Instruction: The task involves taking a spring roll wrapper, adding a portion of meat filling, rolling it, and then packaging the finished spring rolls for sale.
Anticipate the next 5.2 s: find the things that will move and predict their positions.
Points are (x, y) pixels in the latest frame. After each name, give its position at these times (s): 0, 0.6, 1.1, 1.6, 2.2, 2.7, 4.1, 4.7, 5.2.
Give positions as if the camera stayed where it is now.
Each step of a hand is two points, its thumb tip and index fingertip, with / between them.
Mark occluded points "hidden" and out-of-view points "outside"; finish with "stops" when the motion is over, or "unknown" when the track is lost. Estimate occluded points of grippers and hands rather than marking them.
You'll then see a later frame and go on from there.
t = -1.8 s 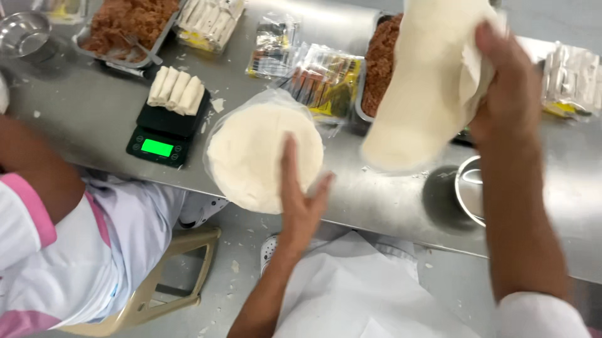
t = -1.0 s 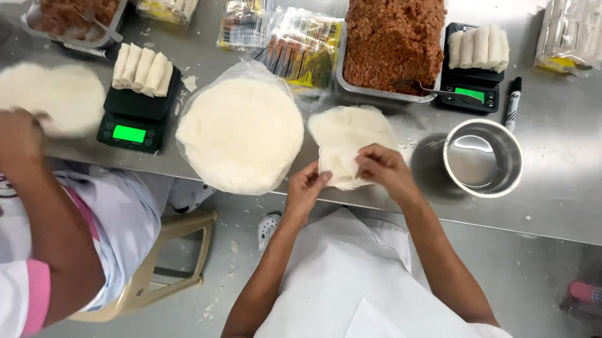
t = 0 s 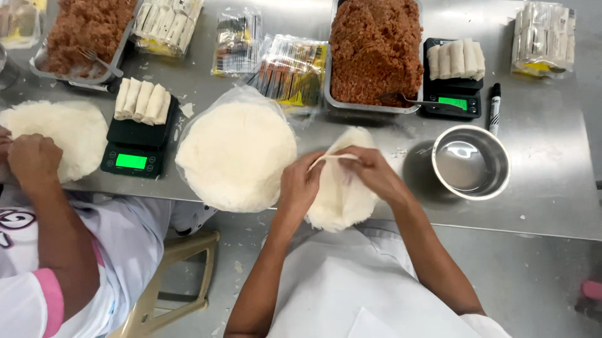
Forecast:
thin spring roll wrapper: (346, 177) (370, 165) (383, 156) (347, 161) (347, 161) (347, 161) (344, 152) (334, 162) (344, 165)
small bunch of round wrappers: (339, 182) (251, 162) (226, 157) stops
metal fork: (420, 102) (420, 102) (420, 102) (414, 98) (418, 93) (368, 170) (417, 105) stops
left hand: (322, 161)/(327, 154) (212, 147)/(206, 153) (357, 130)/(372, 123) (341, 192)/(341, 181) (341, 184)/(336, 162) (349, 195)/(328, 155) (357, 182)/(357, 175) (319, 179)/(324, 175) (354, 191)/(352, 174)
right hand: (338, 160)/(330, 154) (399, 146)/(400, 137) (422, 134)/(414, 120) (415, 107)/(423, 91) (439, 90)/(443, 98) (387, 178)/(375, 171) (370, 178)/(377, 168) (357, 186)/(339, 177) (472, 167)/(458, 156)

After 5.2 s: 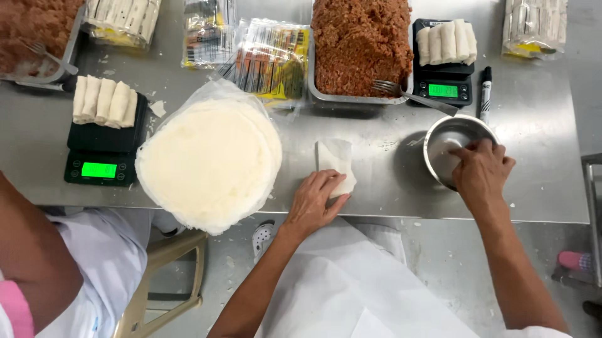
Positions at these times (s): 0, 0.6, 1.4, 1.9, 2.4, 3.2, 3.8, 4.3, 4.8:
thin spring roll wrapper: (335, 167) (333, 172) (334, 160) (332, 153) (354, 140) hidden hidden hidden hidden
clear plastic bag with yellow label: hidden hidden hidden hidden (278, 56) (266, 66) (315, 128) (329, 146) (401, 172)
left hand: (347, 194)/(344, 176) (330, 196)/(337, 185) (333, 170)/(331, 170) (326, 160)/(329, 153) (352, 152)/(358, 127) (280, 95)/(276, 94) (328, 137)/(331, 141) (328, 161)/(334, 148) (419, 234)/(433, 222)
right hand: (466, 161)/(450, 150) (352, 155)/(325, 144) (342, 175)/(338, 171) (350, 181)/(331, 159) (351, 147)/(351, 137) (564, 58)/(531, 57) (333, 152)/(333, 128) (377, 205)/(393, 177) (398, 138)/(386, 140)

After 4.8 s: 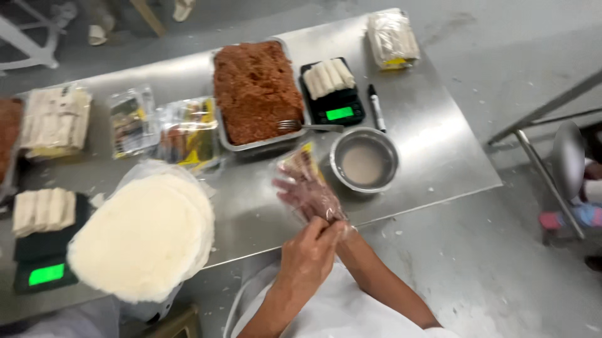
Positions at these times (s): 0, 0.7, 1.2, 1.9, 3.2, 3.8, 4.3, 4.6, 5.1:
clear plastic bag with yellow label: (310, 188) (245, 202) stops
bunch of white spring rolls: (328, 78) (328, 78) (337, 71) (317, 94) (308, 98) (320, 93) (315, 93) (309, 109) (307, 154)
left hand: (335, 237)/(341, 222) (304, 96)/(300, 89) (329, 71)/(318, 58) (320, 82)/(321, 81) (320, 86)/(317, 80) (329, 76)/(326, 78) (319, 82)/(314, 83) (321, 95)/(317, 94) (313, 149)/(302, 129)
right hand: (301, 160)/(286, 166) (356, 82)/(354, 76) (355, 63)/(356, 58) (335, 72)/(341, 62) (352, 66)/(354, 61) (338, 75)/(337, 71) (341, 81)/(340, 68) (338, 98)/(335, 82) (307, 178)/(323, 128)

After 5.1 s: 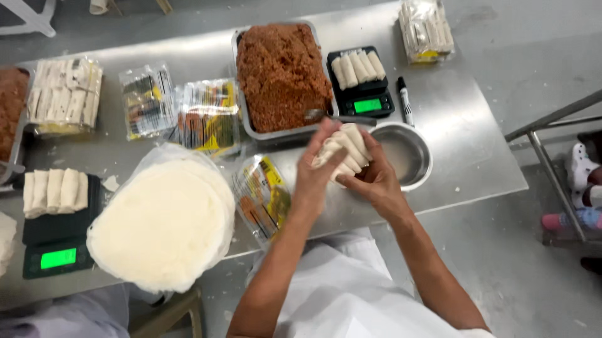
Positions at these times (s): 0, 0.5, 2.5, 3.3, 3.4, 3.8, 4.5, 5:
clear plastic bag with yellow label: (263, 199) (263, 199) (298, 203) (277, 179) (274, 172) (296, 157) (314, 165) (286, 168)
bunch of white spring rolls: (342, 152) (325, 201) (279, 195) (252, 170) (251, 162) (273, 155) (293, 170) (271, 170)
single white spring roll: hidden hidden hidden (399, 94) (405, 125) (407, 148) (307, 140) hidden
left hand: (351, 149)/(338, 125) (313, 186)/(308, 165) (258, 191)/(273, 183) (218, 171)/(244, 153) (215, 161)/(240, 143) (233, 156)/(256, 135) (262, 176)/(278, 152) (226, 187)/(265, 147)
right hand: (340, 177)/(360, 126) (339, 209)/(344, 172) (303, 223)/(297, 178) (414, 97)/(406, 85) (421, 126)/(414, 112) (422, 158)/(423, 143) (335, 162)/(322, 155) (287, 153)/(275, 138)

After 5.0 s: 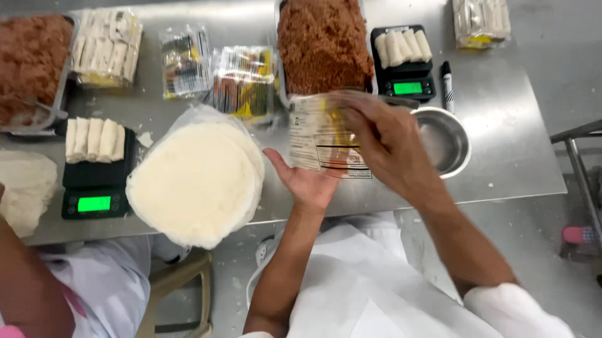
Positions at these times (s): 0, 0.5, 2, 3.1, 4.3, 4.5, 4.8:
clear plastic bag with yellow label: (329, 137) (343, 185) (338, 198) stops
bunch of white spring rolls: (310, 139) (327, 173) (335, 164) stops
bunch of white spring rolls: (403, 47) (403, 47) (436, 46) (417, 90) (388, 72) (385, 76) (372, 80)
left hand: (266, 150)/(307, 115) (325, 158)/(312, 137) (431, 63)/(432, 33) (404, 90)/(410, 76) (385, 69)/(383, 61) (394, 78)/(385, 66) (379, 69)/(378, 63)
right hand: (346, 116)/(335, 100) (380, 189)/(373, 188) (433, 64)/(442, 40) (434, 97)/(441, 74) (394, 81)/(397, 60) (380, 102)/(393, 70) (400, 50)/(409, 35)

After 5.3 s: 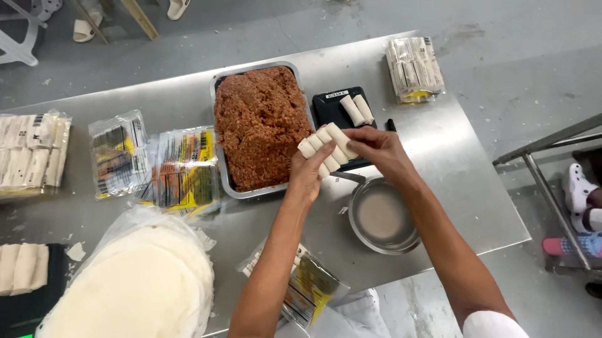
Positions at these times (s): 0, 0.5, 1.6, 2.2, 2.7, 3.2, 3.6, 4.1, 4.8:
clear plastic bag with yellow label: (299, 284) (299, 284) (299, 284) (299, 284) (299, 284) (299, 284) (290, 263) (288, 268) (300, 274)
bunch of white spring rolls: (326, 148) (322, 152) (292, 162) (304, 198) (306, 246) (288, 291) (389, 295) (345, 327) (354, 306)
left hand: (336, 138)/(330, 131) (329, 137)/(325, 137) (295, 159)/(289, 149) (314, 196)/(304, 175) (299, 250)/(291, 214) (277, 273)/(270, 245) (331, 328)/(326, 300) (308, 325)/(315, 310) outside/(350, 317)
right hand: (346, 146)/(344, 133) (356, 114)/(356, 100) (333, 123)/(338, 103) (339, 197)/(336, 171) (302, 277)/(329, 213) (302, 306)/(317, 249) (404, 308)/(406, 270) (359, 333)/(351, 298) (359, 322)/(376, 287)

